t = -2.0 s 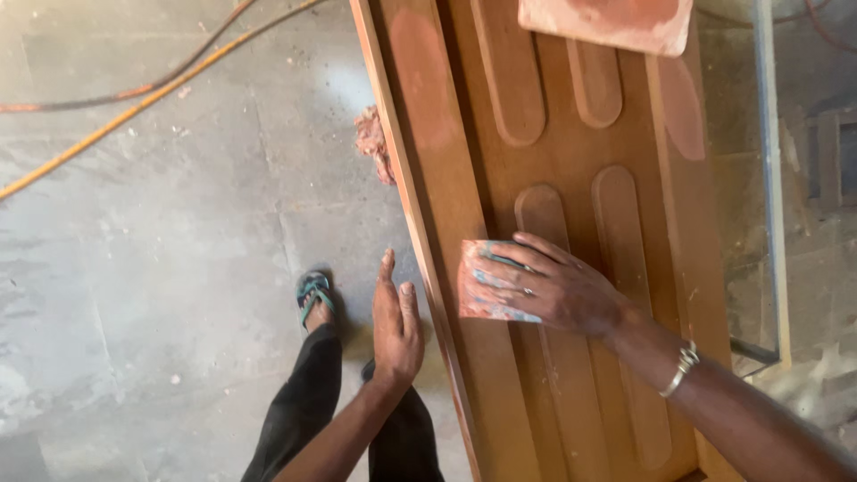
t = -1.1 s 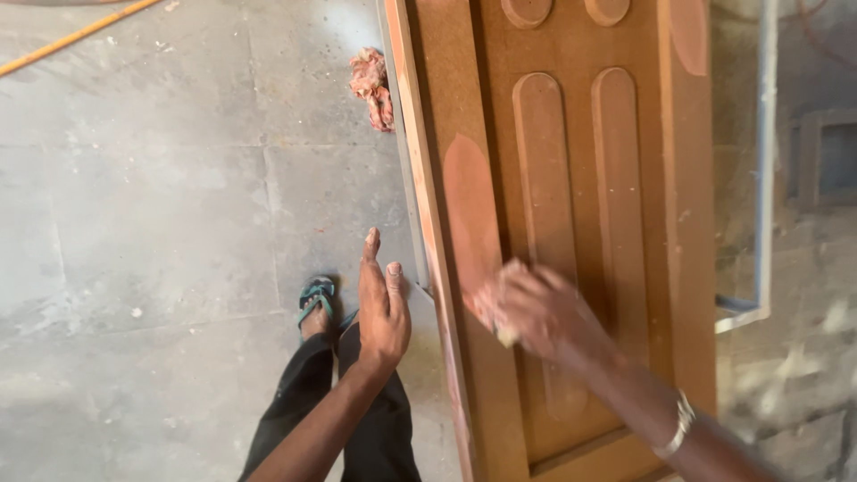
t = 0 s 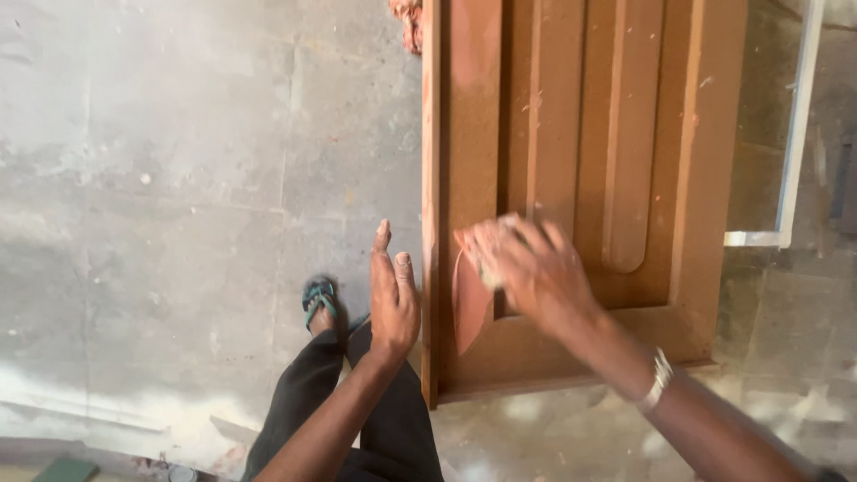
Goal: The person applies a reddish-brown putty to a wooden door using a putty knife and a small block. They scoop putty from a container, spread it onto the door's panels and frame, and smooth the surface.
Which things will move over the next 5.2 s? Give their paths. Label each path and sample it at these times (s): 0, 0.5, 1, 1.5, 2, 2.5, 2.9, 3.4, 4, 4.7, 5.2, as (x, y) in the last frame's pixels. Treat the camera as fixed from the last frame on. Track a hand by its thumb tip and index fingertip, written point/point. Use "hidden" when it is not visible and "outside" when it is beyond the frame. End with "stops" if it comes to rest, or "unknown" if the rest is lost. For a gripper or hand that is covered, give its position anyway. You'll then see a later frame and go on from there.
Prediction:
small flat putty scraper: (479, 256) (499, 358) (476, 392) (516, 382) (472, 388) (493, 380) (470, 380) (493, 361) (472, 357) (500, 332) (650, 352)
left hand: (400, 258)/(385, 228) (409, 332)/(388, 297) (404, 395)/(404, 356) (386, 402)/(387, 361) (389, 385)/(396, 344) (397, 371)/(397, 342) (394, 368)/(397, 338) (390, 361)/(396, 337) (398, 361)/(401, 337) (421, 400)/(390, 389) (524, 401)/(491, 397)
right hand: (501, 285)/(480, 253) (523, 373)/(480, 353) (485, 398)/(458, 400) (529, 387)/(503, 383) (482, 387)/(449, 388) (502, 361)/(468, 382) (494, 380)/(468, 381) (499, 342)/(478, 364) (471, 347)/(451, 360) (527, 325)/(491, 337) (668, 345)/(634, 369)

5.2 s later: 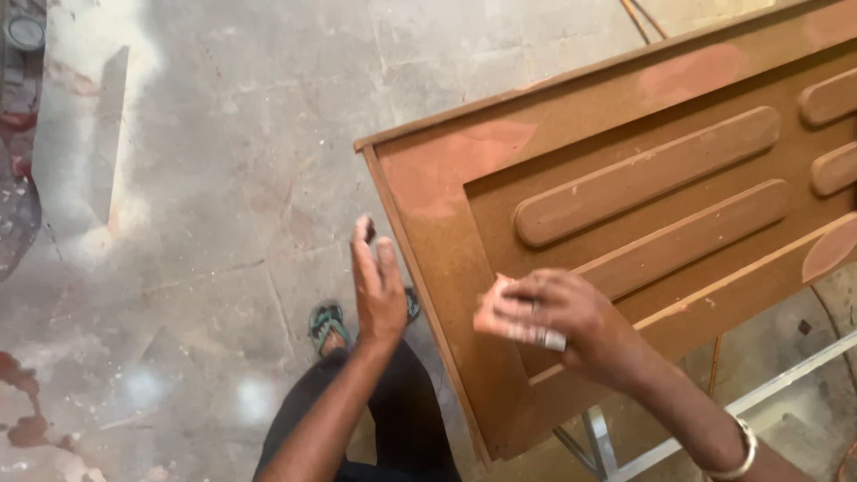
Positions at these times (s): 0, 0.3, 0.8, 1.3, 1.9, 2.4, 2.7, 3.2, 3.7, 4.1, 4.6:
small flat putty scraper: (516, 316) (475, 295) (464, 269) (499, 338) (485, 283) (508, 364) (471, 336) (507, 386) (469, 331) (534, 438) (534, 425)
left hand: (385, 244)/(364, 221) (388, 296)/(371, 271) (423, 361)/(403, 331) (447, 382)/(423, 354) (451, 390)/(421, 366) (448, 394)/(418, 370) (447, 392)/(418, 368) (442, 392)/(416, 368) (441, 396)/(419, 368) (434, 406)/(419, 382) (442, 423)/(433, 399)
right hand: (528, 333)/(493, 307) (493, 324)/(462, 306) (489, 281)/(464, 251) (533, 330)/(487, 331) (506, 289)/(472, 277) (532, 357)/(491, 366) (495, 342)/(464, 347) (540, 379)/(492, 389) (488, 343)/(460, 328) (555, 449)/(513, 435) (567, 434)/(537, 416)

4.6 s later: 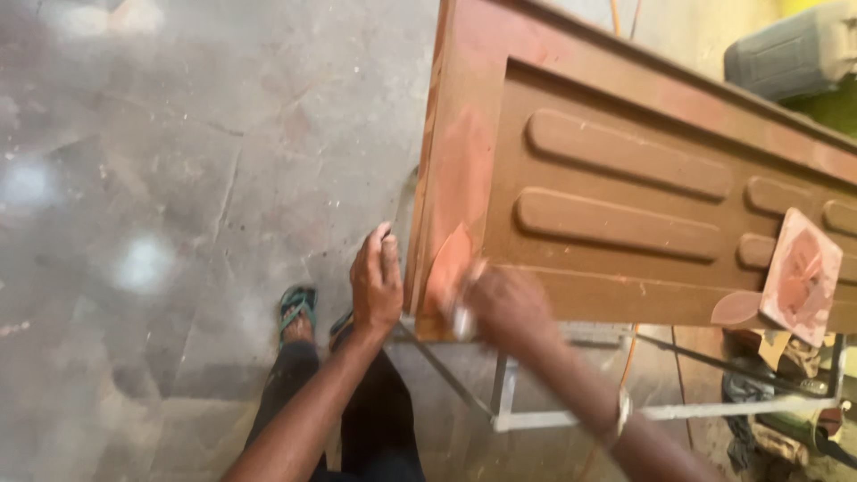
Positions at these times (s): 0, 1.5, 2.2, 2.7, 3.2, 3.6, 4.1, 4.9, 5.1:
small flat putty scraper: (462, 301) (443, 300) (461, 328) (443, 300) (667, 328) (585, 332) (601, 308) (608, 291) (573, 284)
left hand: (387, 241)/(385, 226) (379, 231)/(380, 219) (437, 203)/(411, 173) (429, 203)/(408, 176) (429, 201)/(414, 178) (436, 204)/(420, 183) (434, 203)/(417, 182) (491, 223)/(486, 177) (496, 227)/(515, 184)
right hand: (489, 318)/(468, 294) (458, 306)/(434, 287) (476, 332)/(476, 313) (454, 313)/(454, 302) (681, 346)/(677, 316) (597, 347)/(592, 334) (607, 313)/(606, 306) (609, 296)/(598, 279) (581, 284)/(576, 278)

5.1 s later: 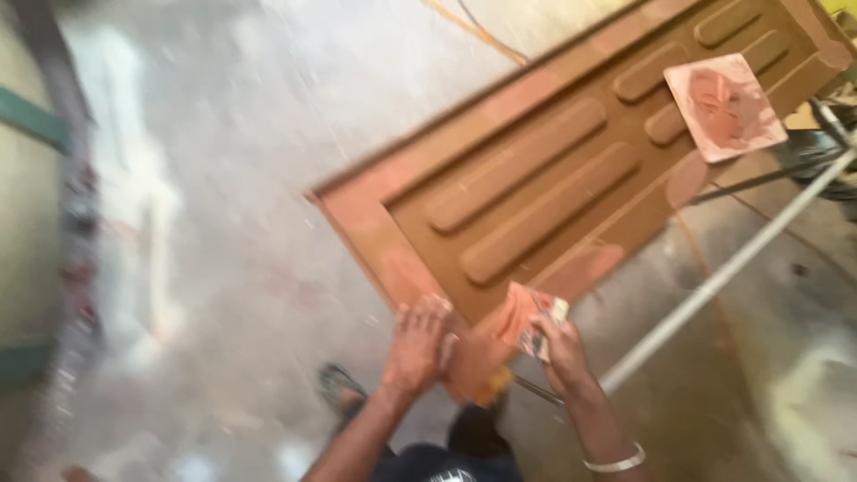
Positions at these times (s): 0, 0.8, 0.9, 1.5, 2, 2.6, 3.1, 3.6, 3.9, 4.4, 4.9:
small flat putty scraper: (530, 321) (408, 149) (425, 146) (447, 152) (572, 91) (716, 114) (729, 95) (750, 71) (753, 75) (739, 63) (736, 86)
left hand: (452, 341)/(442, 306) (346, 96)/(341, 94) (364, 77)/(357, 75) outside outside (715, 8)/(712, 15) (711, 45)/(707, 50) (703, 51)/(693, 52) (716, 55)/(695, 58) (719, 66)/(709, 71) (743, 68)/(737, 77)
right hand: (534, 319)/(530, 315) (419, 147)/(418, 146) (434, 147)/(438, 144) (446, 156)/(463, 161) (570, 88)/(575, 96) (707, 111)/(706, 119) (718, 86)/(723, 93) (744, 67)/(749, 72) (741, 67)/(753, 75) (740, 63)/(743, 67) (725, 74)/(732, 81)

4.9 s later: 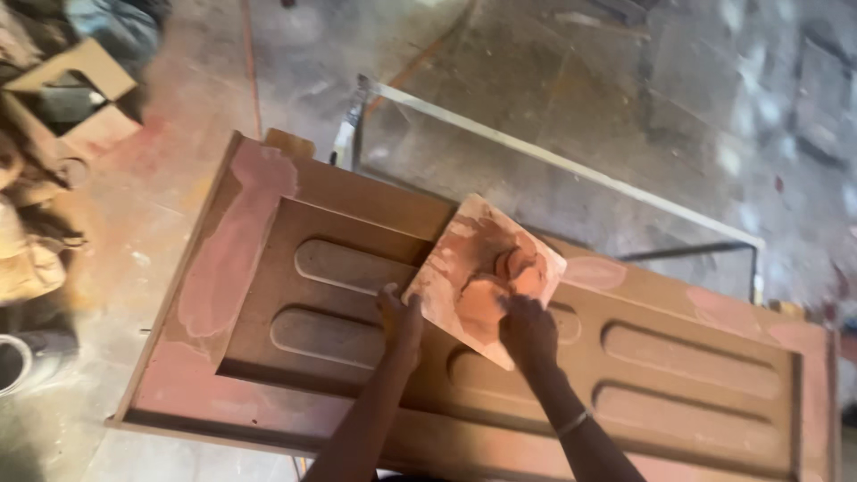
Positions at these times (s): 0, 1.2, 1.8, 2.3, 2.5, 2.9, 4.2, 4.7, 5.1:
small flat putty scraper: (503, 303) (600, 330) (635, 319) (701, 273) (677, 261) (690, 242) (675, 243) (659, 247) (517, 309)
square putty mixing board: (485, 278) (576, 312) (643, 284) (673, 251) (674, 234) (652, 237) (659, 250) stops
left hand: (415, 292)/(394, 281) (538, 343)/(546, 334) (613, 326)/(620, 308) (645, 279)/(645, 272) (643, 259)/(645, 245) (600, 258)/(589, 244) (592, 269)/(594, 258) (515, 347)/(517, 336) (397, 344)/(404, 327)
right hand: (498, 323)/(486, 306) (608, 353)/(597, 330) (658, 323)/(645, 309) (702, 289)/(692, 269) (685, 269)/(679, 256) (700, 253)/(692, 239) (666, 255)/(667, 258) (652, 260)/(640, 250) (523, 311)/(517, 301)

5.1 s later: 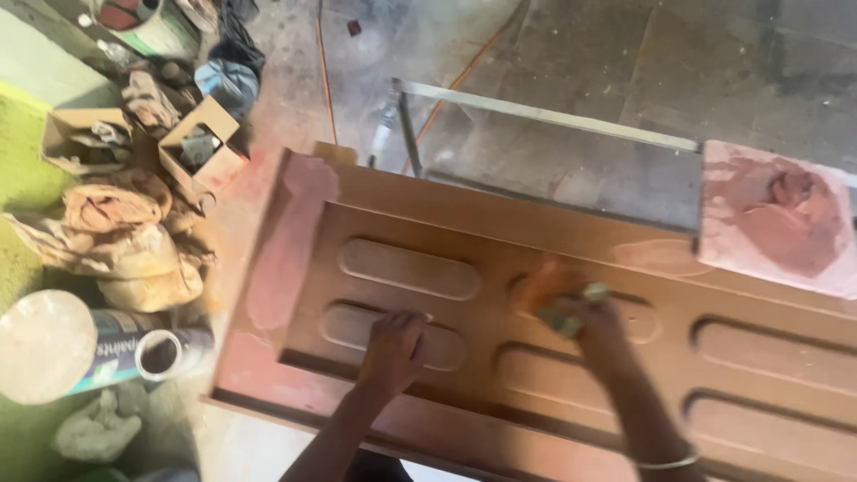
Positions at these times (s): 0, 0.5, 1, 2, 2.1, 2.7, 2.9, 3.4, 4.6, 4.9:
small flat putty scraper: (560, 297) (393, 266) (422, 271) (403, 258) (388, 256) (423, 269) (426, 274) (383, 321) (395, 339) (350, 360)
left hand: (421, 336)/(427, 319) (287, 271)/(296, 253) (279, 251)/(287, 234) (310, 233)/(325, 213) (310, 229)/(323, 211) (321, 241)/(329, 217) stops
right hand: (566, 300)/(560, 289) (381, 291)/(373, 251) (421, 275)/(424, 257) (400, 273)/(404, 252) (382, 270)/(384, 252) (429, 278)/(429, 260) (428, 280)/(426, 269) (374, 352)/(370, 311) (401, 356)/(394, 321) (365, 384)/(360, 342)

